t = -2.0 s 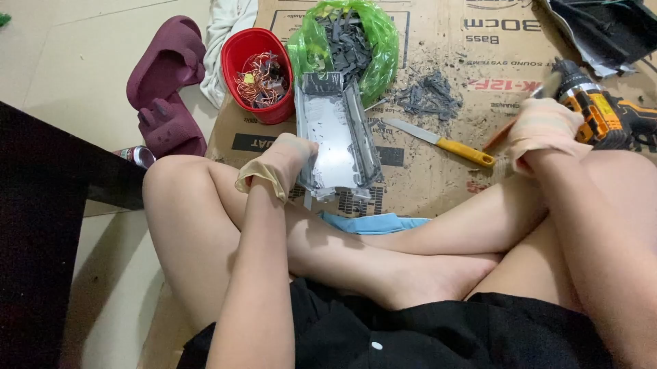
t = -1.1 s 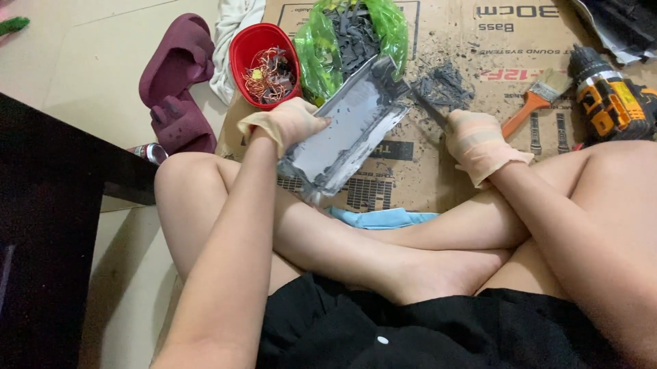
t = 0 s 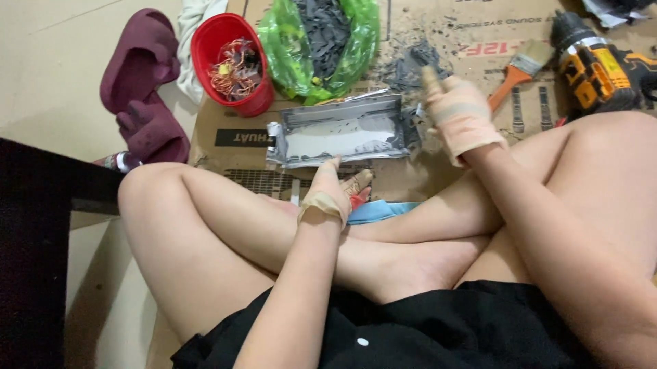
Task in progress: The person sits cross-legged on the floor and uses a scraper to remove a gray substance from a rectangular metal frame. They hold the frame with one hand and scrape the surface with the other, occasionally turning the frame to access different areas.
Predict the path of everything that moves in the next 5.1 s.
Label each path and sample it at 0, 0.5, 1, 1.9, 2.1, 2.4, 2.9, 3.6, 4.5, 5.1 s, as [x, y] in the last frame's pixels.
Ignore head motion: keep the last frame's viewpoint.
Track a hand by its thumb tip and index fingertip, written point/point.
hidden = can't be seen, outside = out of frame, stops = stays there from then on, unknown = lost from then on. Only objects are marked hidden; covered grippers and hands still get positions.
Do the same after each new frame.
rectangular gray metal frame: [341, 133] [328, 115] [323, 116] [265, 99] [271, 103] [275, 99] [276, 97] [283, 91] stops
yellow-handled scraper knife: [441, 90] [435, 128] [427, 132] [389, 136] [405, 136] [407, 131] [403, 135] [382, 145] [374, 168] [403, 158]
left hand: [333, 157]/[344, 162] [334, 145]/[336, 156] [334, 131]/[337, 147] [284, 130]/[275, 137] [283, 129]/[283, 135] [287, 129]/[288, 136] [290, 129]/[291, 136] [291, 128]/[290, 134] [294, 132]/[289, 132] [293, 127]/[295, 131]
right hand: [423, 68]/[432, 109] [412, 132]/[426, 121] [408, 136]/[416, 130] [368, 137]/[367, 128] [374, 129]/[374, 134] [369, 126]/[376, 138] [370, 131]/[373, 136] [361, 146]/[367, 145] [362, 130]/[360, 133] [378, 140]/[388, 145]

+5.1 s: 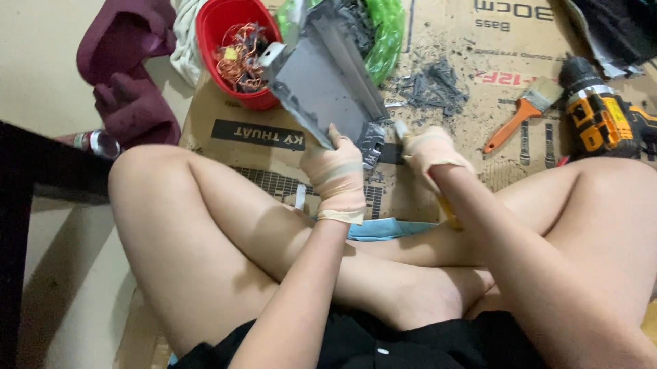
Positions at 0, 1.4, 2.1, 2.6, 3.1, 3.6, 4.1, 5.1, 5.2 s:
rectangular gray metal frame: [325, 82] [298, 97] [310, 100] [300, 98] [301, 100] [309, 94] [309, 94] [320, 91] [310, 91]
yellow-handled scraper knife: [424, 172] [458, 134] [435, 127] [476, 119] [443, 137] [439, 157] [439, 160] [446, 169] [450, 158]
left hand: [329, 126]/[328, 130] [306, 127]/[300, 132] [311, 117]/[286, 140] [306, 129]/[312, 145] [307, 127]/[304, 136] [317, 126]/[311, 132] stops
right hand: [401, 150]/[410, 157] [402, 134]/[408, 135] [395, 114]/[417, 113] [419, 101]/[431, 121] [386, 136]/[389, 135] [390, 144]/[397, 149] [386, 152]/[391, 159] [397, 170]/[397, 176] [405, 149]/[405, 156]

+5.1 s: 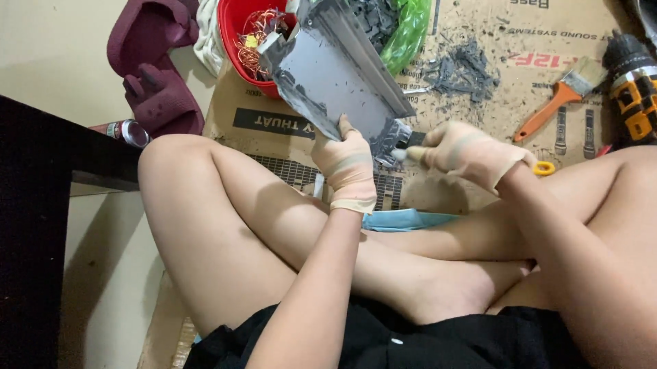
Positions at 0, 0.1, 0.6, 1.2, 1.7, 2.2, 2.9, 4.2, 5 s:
rectangular gray metal frame: [340, 80] [330, 80] [318, 85] [315, 84] [317, 84] [320, 85] [325, 79] [359, 77] [358, 74]
yellow-handled scraper knife: [472, 161] [477, 149] [457, 147] [455, 147] [455, 150] [457, 148] [461, 153] [471, 148] [459, 151]
left hand: [341, 115]/[335, 122] [337, 117]/[331, 123] [328, 117]/[318, 125] [327, 120]/[312, 133] [327, 119]/[315, 131] [328, 118]/[319, 127] [336, 116]/[328, 124] [354, 120]/[345, 123] [354, 121]/[348, 123]
right hand: [419, 161]/[419, 168] [429, 140]/[428, 147] [409, 125]/[421, 139] [408, 133]/[414, 143] [402, 130]/[406, 141] [398, 138]/[404, 140] [403, 145]/[405, 140] [415, 132]/[418, 132] [402, 132]/[409, 136]

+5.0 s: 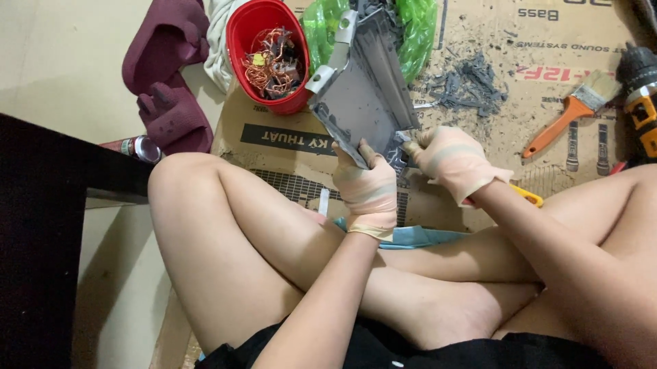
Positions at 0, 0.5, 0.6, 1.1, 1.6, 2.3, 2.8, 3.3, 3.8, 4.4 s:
rectangular gray metal frame: [363, 94] [362, 96] [359, 96] [362, 92] [366, 91] [335, 96] [337, 94] [339, 98] [346, 90] [372, 92]
yellow-handled scraper knife: [469, 169] [467, 189] [468, 188] [473, 175] [471, 176] [466, 166] [467, 168] [467, 171] [468, 160] [469, 159]
left hand: [359, 141]/[354, 143] [358, 142]/[351, 143] [359, 141]/[351, 142] [359, 141]/[352, 142] [362, 140]/[349, 140] [341, 137]/[332, 140] [340, 137]/[338, 142] [343, 138]/[340, 142] [347, 137]/[343, 140] [366, 140]/[365, 144]
right hand: [410, 150]/[417, 153] [408, 181]/[409, 177] [409, 177]/[408, 171] [414, 159]/[413, 157] [418, 168]/[419, 159] [410, 151]/[423, 161] [416, 154]/[421, 155] [414, 158]/[419, 162] [414, 147]/[420, 150] [411, 149]/[430, 161]

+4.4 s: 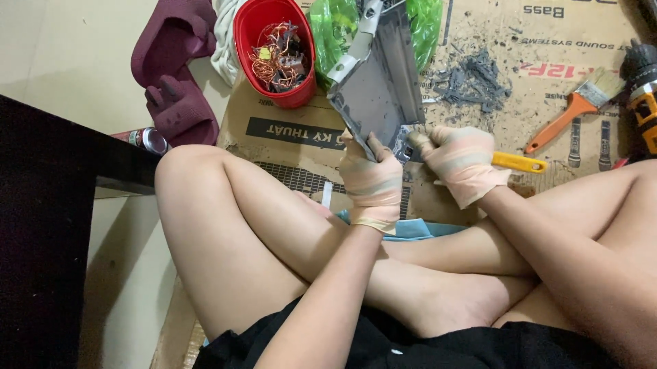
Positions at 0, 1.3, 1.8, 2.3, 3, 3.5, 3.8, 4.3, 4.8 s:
rectangular gray metal frame: [377, 84] [361, 89] [353, 92] [353, 88] [348, 86] [322, 96] stops
yellow-handled scraper knife: [472, 154] [479, 171] [466, 182] [470, 180] [461, 177] [475, 170] [470, 162] [475, 162] [469, 169]
left hand: [369, 132]/[368, 137] [358, 134]/[351, 132] [354, 133]/[347, 133] [355, 131]/[348, 133] [350, 129]/[346, 134] [332, 128]/[327, 134] [331, 128]/[325, 134] [329, 128]/[321, 134] [331, 125]/[329, 136]
right hand: [414, 143]/[433, 155] [424, 159]/[432, 159] [418, 173]/[430, 173] [419, 171]/[432, 169] [417, 183]/[420, 175] [426, 155]/[433, 151] [414, 157]/[427, 154] [420, 154]/[436, 152] [416, 169]/[425, 161]

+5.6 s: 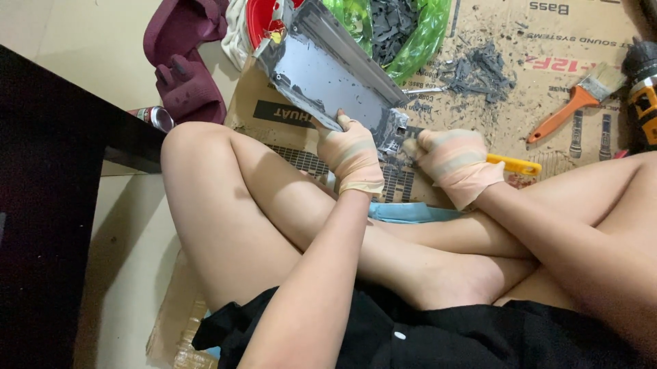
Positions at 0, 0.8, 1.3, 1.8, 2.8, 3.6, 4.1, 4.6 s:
rectangular gray metal frame: [332, 76] [332, 76] [331, 79] [332, 87] [367, 67] [368, 66] [380, 64] [371, 62]
left hand: [338, 107]/[334, 118] [338, 106]/[337, 118] [336, 107]/[334, 118] [336, 114]/[332, 123] [362, 116]/[355, 115] [365, 114]/[359, 112] stops
right hand: [415, 148]/[424, 142] [420, 151]/[428, 148] [422, 153]/[423, 146] [412, 171]/[413, 160] [419, 145]/[422, 145] [413, 143]/[420, 141] [414, 143]/[417, 139] [413, 149]/[418, 147]

